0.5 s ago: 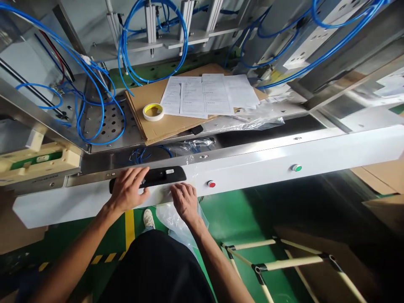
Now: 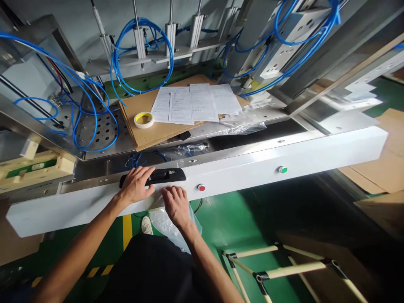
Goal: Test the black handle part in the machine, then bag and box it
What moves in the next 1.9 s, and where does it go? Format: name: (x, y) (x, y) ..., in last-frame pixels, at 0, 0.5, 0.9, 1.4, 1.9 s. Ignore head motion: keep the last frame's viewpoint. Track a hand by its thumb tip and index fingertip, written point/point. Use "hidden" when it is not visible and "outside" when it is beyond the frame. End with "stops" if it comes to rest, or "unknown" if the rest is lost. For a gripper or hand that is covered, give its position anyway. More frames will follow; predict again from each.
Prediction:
clear plastic wrapping bag: (163, 182) (155, 179) (153, 176) (161, 175) (155, 178)
left hand: (150, 181)/(156, 167) (134, 184)/(136, 186) (150, 190)/(151, 178) (152, 184)/(149, 168) (151, 182)/(149, 169)
right hand: (164, 192)/(161, 189) (164, 181)/(161, 180) (159, 174)/(160, 173) (166, 172)/(164, 168) (160, 181)/(153, 176)

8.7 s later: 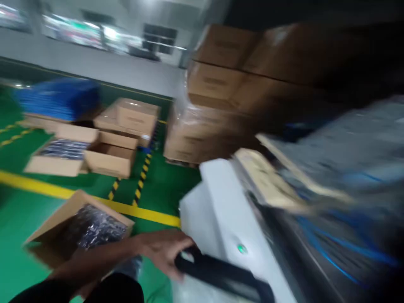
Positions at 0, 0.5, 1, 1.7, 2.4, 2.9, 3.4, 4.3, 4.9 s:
black handle part: (224, 276) (328, 219) (329, 251) (316, 229) (287, 174) (293, 168) (293, 170) (354, 231) (354, 231)
left hand: (189, 283)/(198, 261) (257, 228)/(255, 214) (237, 245)/(235, 237) (237, 220)/(234, 247) (259, 169)/(263, 166) (266, 173)/(271, 171) (261, 172)/(266, 170) (219, 257)/(241, 261) (224, 264)/(238, 257)

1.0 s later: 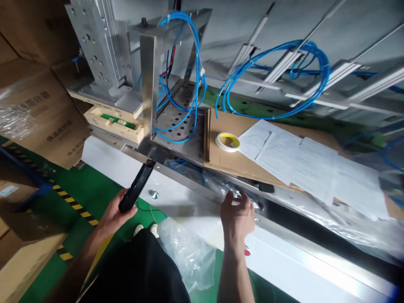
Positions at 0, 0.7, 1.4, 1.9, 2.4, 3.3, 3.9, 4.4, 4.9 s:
black handle part: (137, 186) (97, 217) (109, 109) (104, 103) (105, 104) (141, 138) (141, 138) hidden hidden
clear plastic wrapping bag: (211, 185) (224, 189) stops
left hand: (136, 206)/(134, 196) (114, 201)/(135, 214) (97, 123)/(98, 115) (108, 116)/(111, 110) (106, 119)/(108, 113) (147, 208)/(151, 198) (150, 210)/(149, 196) (168, 202)/(169, 187) (182, 207)/(188, 188)
right hand: (229, 193)/(237, 191) (143, 203)/(135, 189) (127, 123)/(136, 117) unknown

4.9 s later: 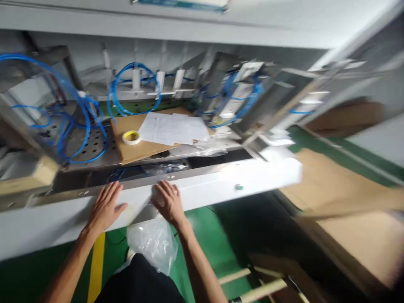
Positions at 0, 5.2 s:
left hand: (124, 202)/(121, 185) outside

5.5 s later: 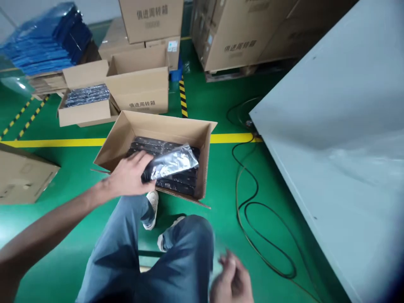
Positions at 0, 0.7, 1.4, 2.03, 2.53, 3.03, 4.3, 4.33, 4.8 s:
black handle part: (165, 164) (132, 260) (106, 221) (112, 228) (116, 246) (117, 260) hidden hidden (125, 240)
clear plastic wrapping bag: (169, 162) (132, 260) (103, 217) (110, 224) (128, 242) (128, 265) outside outside (154, 261)
left hand: (152, 178)/(151, 161) (120, 255)/(146, 267) (92, 242)/(115, 232) (106, 247)/(118, 237) (108, 251)/(127, 244) (115, 252)/(121, 242) unknown
right hand: (228, 257)/(221, 251) (151, 268)/(164, 235) (116, 297)/(114, 296) (128, 283)/(124, 283) (149, 269)/(158, 253) (140, 297)/(139, 287) (178, 257)/(178, 247) (178, 257)/(178, 249) (185, 226)/(188, 223)

